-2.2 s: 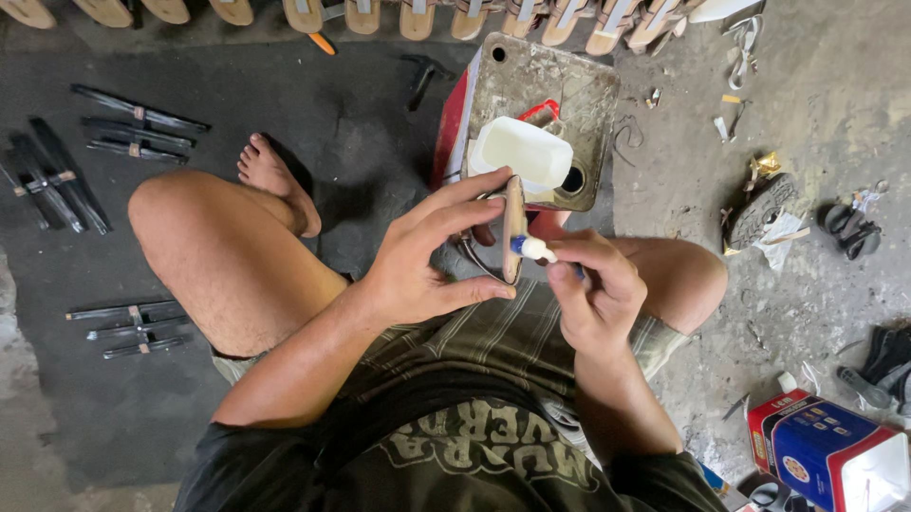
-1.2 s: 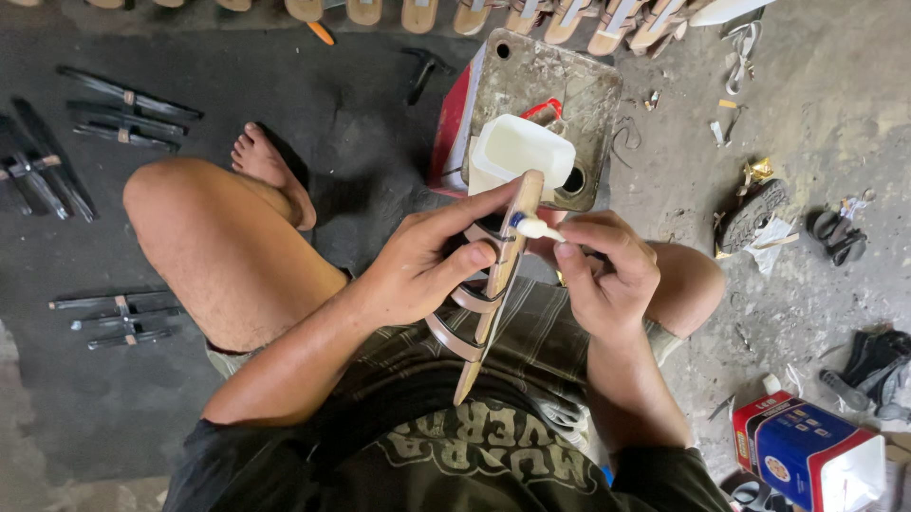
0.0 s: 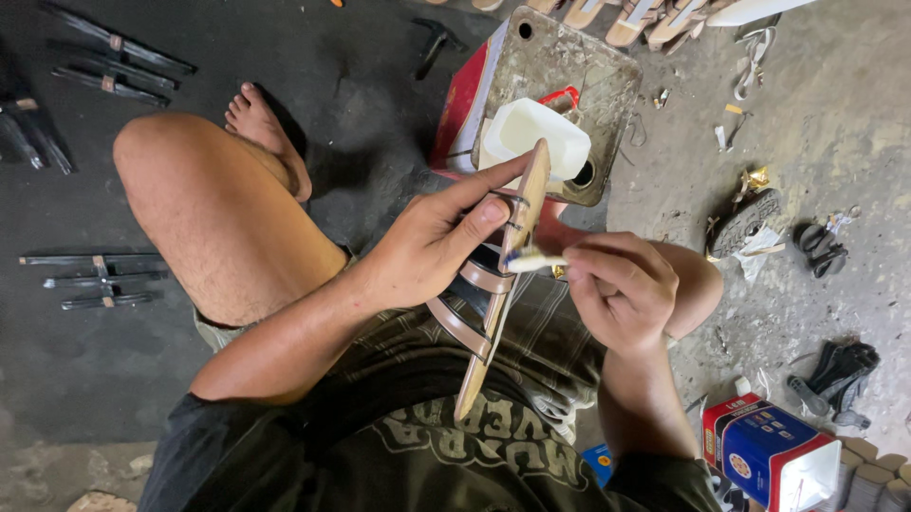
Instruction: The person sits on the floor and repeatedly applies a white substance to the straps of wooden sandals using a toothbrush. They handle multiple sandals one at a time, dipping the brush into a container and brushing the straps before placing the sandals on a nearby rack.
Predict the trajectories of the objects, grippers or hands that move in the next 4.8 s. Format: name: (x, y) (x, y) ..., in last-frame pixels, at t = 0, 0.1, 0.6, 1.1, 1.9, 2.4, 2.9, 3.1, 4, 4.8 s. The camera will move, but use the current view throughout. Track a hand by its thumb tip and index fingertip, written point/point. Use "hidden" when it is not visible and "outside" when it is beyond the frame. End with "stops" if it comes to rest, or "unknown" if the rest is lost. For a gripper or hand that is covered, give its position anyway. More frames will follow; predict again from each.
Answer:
white and blue toothbrush: (564, 260) (564, 266) (568, 268) (573, 232) (609, 209) (572, 234) (569, 255) (576, 254) (568, 280) (582, 299)
tan sandal with brown straps: (498, 279) (497, 279) (501, 282) (476, 241) (495, 218) (512, 240) (509, 229) (512, 230) (489, 193) (462, 158)
left hand: (501, 209)/(529, 153) (500, 207)/(529, 153) (502, 212)/(533, 161) (434, 139)/(478, 149) (485, 202)/(471, 94) (513, 244)/(505, 128) (505, 230)/(485, 118) (512, 230)/(487, 121) (491, 255)/(434, 138) (460, 191)/(384, 73)
right hand: (570, 259)/(577, 250) (572, 260)/(579, 252) (578, 258)/(579, 247) (579, 234)/(580, 220) (611, 208)/(606, 197) (571, 234)/(575, 225) (577, 250)/(581, 240) (584, 250)/(585, 239) (572, 277)/(575, 268) (539, 311)/(532, 274)

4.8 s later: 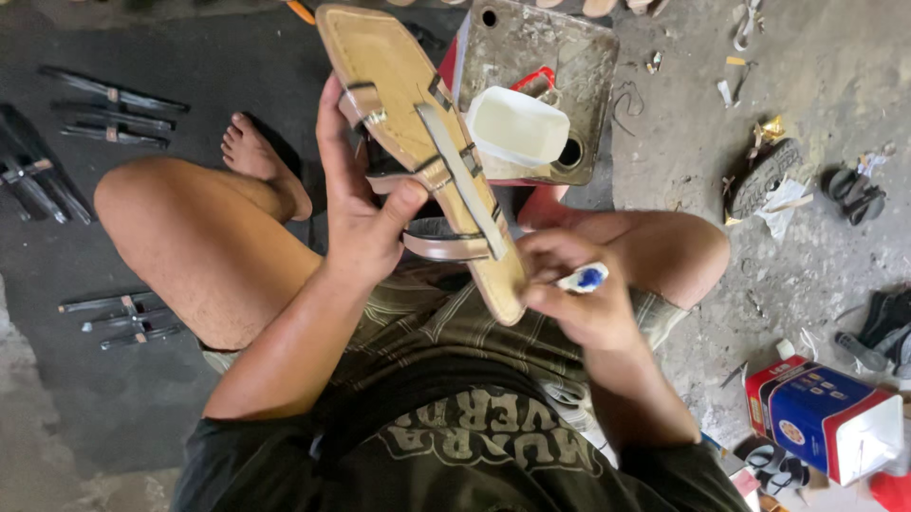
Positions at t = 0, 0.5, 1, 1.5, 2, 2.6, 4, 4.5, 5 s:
white and blue toothbrush: (572, 282) (561, 245) (565, 131) (600, 192) (545, 197) (539, 229) (535, 278) (626, 254) (555, 121)
tan sandal with brown straps: (427, 156) (465, 106) (405, 97) (431, 99) (485, 142) (475, 134) (433, 121) (494, 162) (436, 128)
left hand: (425, 190)/(338, 85) (414, 212)/(452, 160) (391, 150)/(400, 136) (419, 163)/(442, 152) (464, 210)/(484, 202) (461, 200)/(479, 195) (430, 166)/(462, 161) (490, 239)/(485, 177) (463, 198)/(402, 106)
right hand: (529, 298)/(519, 263) (508, 254)/(504, 217) (556, 131)/(547, 119) (592, 187)/(586, 182) (549, 201)/(552, 190) (547, 229)/(547, 219) (487, 267)/(526, 238) (569, 204)/(591, 199) (556, 128)/(555, 108)

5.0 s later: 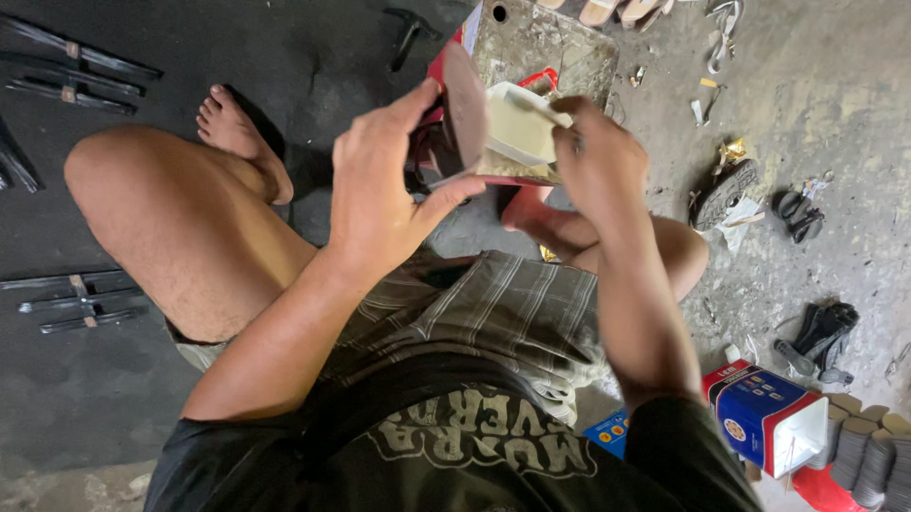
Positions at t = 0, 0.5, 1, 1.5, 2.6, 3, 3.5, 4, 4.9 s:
white and blue toothbrush: (561, 122) (608, 173) (527, 234) (541, 244) (569, 192) (564, 205) (553, 227) (565, 217) (562, 122)
tan sandal with brown straps: (458, 117) (452, 123) (496, 145) (493, 146) (514, 240) (501, 246) (499, 249) (498, 248) (479, 204)
left hand: (477, 190)/(427, 90) (458, 187)/(428, 123) (486, 219)/(484, 210) (482, 207)/(491, 196) (502, 269)/(516, 176) (500, 255)/(513, 155) (501, 233)/(509, 138) (499, 223)/(510, 138) (404, 131)/(472, 134)
right hand: (562, 128)/(561, 109) (578, 158)/(589, 158) (534, 244)/(528, 222) (536, 253)/(539, 236) (570, 205)/(571, 185) (564, 206)/(572, 194) (553, 225)/(560, 216) (567, 219)/(573, 205) (565, 130)/(550, 118)

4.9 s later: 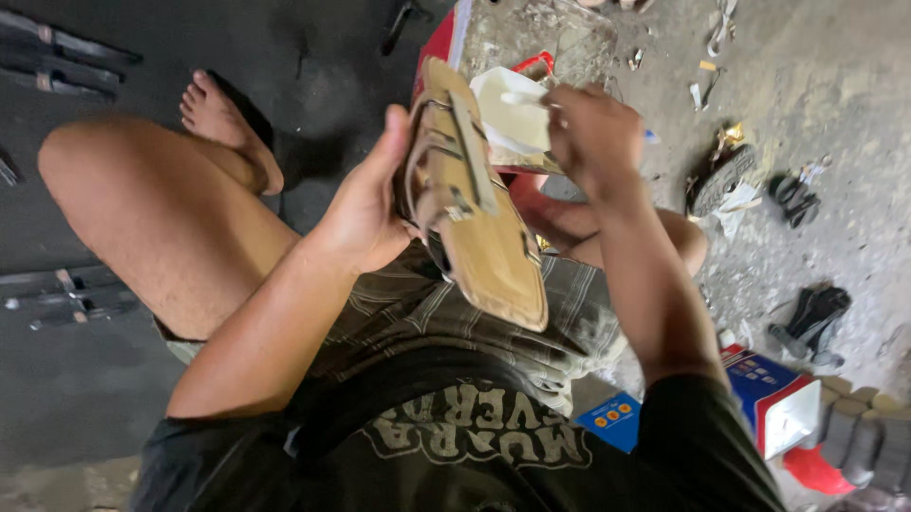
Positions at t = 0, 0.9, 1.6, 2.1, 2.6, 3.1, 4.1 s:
white and blue toothbrush: (558, 108) (545, 232) (554, 229) (556, 239) (553, 259) (549, 282) (681, 110)
tan sandal with brown straps: (473, 196) (495, 209) (494, 209) (493, 207) (491, 202) (486, 196) (497, 155)
left hand: (393, 121)/(465, 123) (490, 244)/(467, 97) (492, 248)/(468, 96) (490, 247)/(461, 93) (489, 243)/(455, 95) (478, 234)/(449, 88) (506, 246)/(485, 151)
right hand: (561, 117)/(546, 104) (548, 234)/(547, 222) (562, 228)/(561, 216) (558, 236)/(560, 224) (561, 256)/(564, 245) (558, 278)/(561, 271) (628, 155)/(619, 113)

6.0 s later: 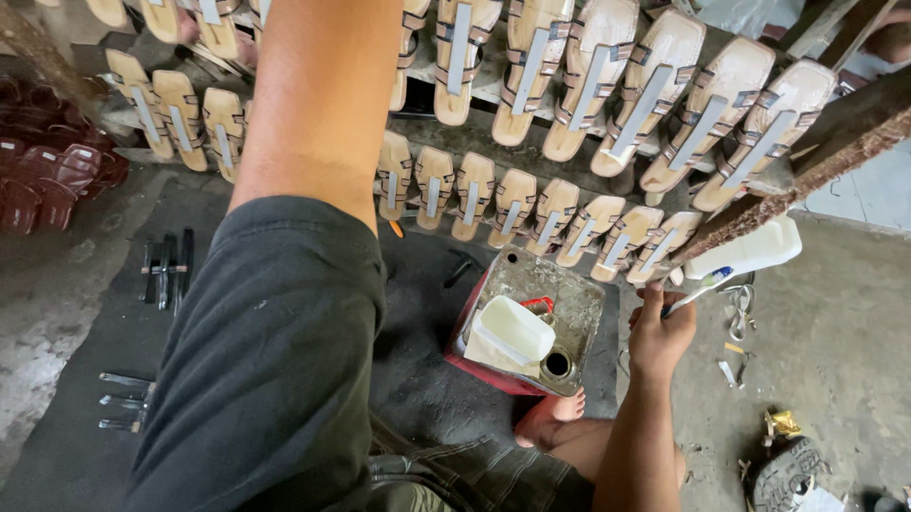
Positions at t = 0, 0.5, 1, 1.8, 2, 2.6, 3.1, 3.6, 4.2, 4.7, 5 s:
white and blue toothbrush: (686, 299) (678, 298) (606, 300) (517, 397) (543, 341) (573, 396) (501, 388) (503, 392) (505, 398) (502, 399) (502, 409)
tan sandal with brown straps: hidden hidden hidden (415, 329) (416, 316) (423, 303) (472, 347) (469, 349) (468, 365) stops
right hand: (657, 276)/(654, 291) (650, 274)/(644, 285) (565, 294)/(564, 296) (490, 407)/(505, 400) (537, 347)/(545, 336) (573, 393)/(569, 384) (507, 401)/(507, 385) (505, 398)/(508, 388) (506, 404)/(508, 390) (500, 405)/(507, 393) (499, 409)/(505, 398)

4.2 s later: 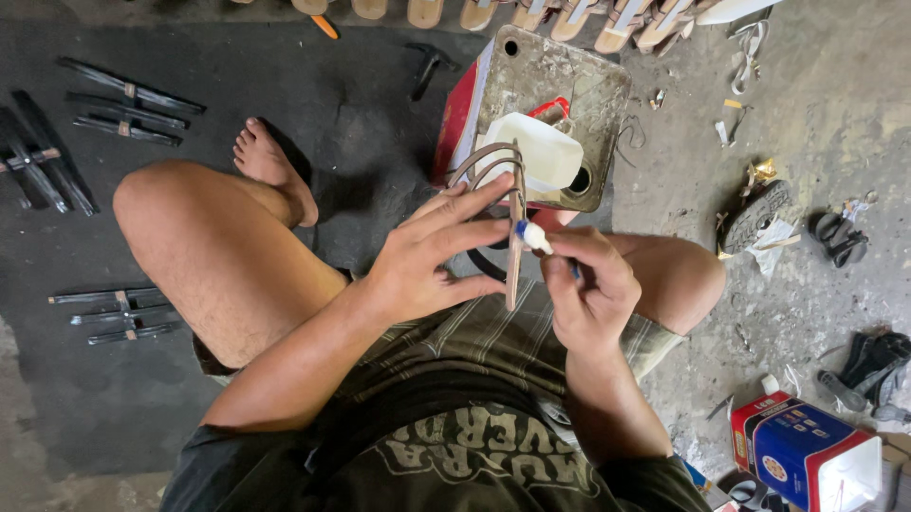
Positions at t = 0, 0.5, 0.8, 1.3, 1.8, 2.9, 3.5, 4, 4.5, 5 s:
white and blue toothbrush: (551, 252) (549, 254) (552, 266) (560, 239) (549, 247) (549, 274) (546, 252) (560, 147) (598, 219) (553, 264)
tan sandal with brown straps: (510, 230) (506, 239) (503, 232) (499, 278) (490, 286) (486, 290) (481, 281) (467, 227) (484, 239) (494, 252)
left hand: (503, 295)/(504, 223) (501, 303)/(496, 207) (503, 300)/(497, 192) (497, 282)/(508, 193) (482, 245)/(498, 174) (473, 226)/(496, 167) (447, 200)/(487, 165) (435, 182)/(453, 138) (477, 229)/(454, 127) (494, 244)/(471, 140)
right hand: (553, 258)/(555, 243) (547, 262)/(555, 246) (548, 267)/(554, 253) (558, 242)/(563, 230) (548, 248)/(555, 238) (554, 267)/(556, 257) (557, 251)/(558, 240) (555, 158)/(553, 152) (597, 226)/(591, 212) (554, 259)/(558, 248)

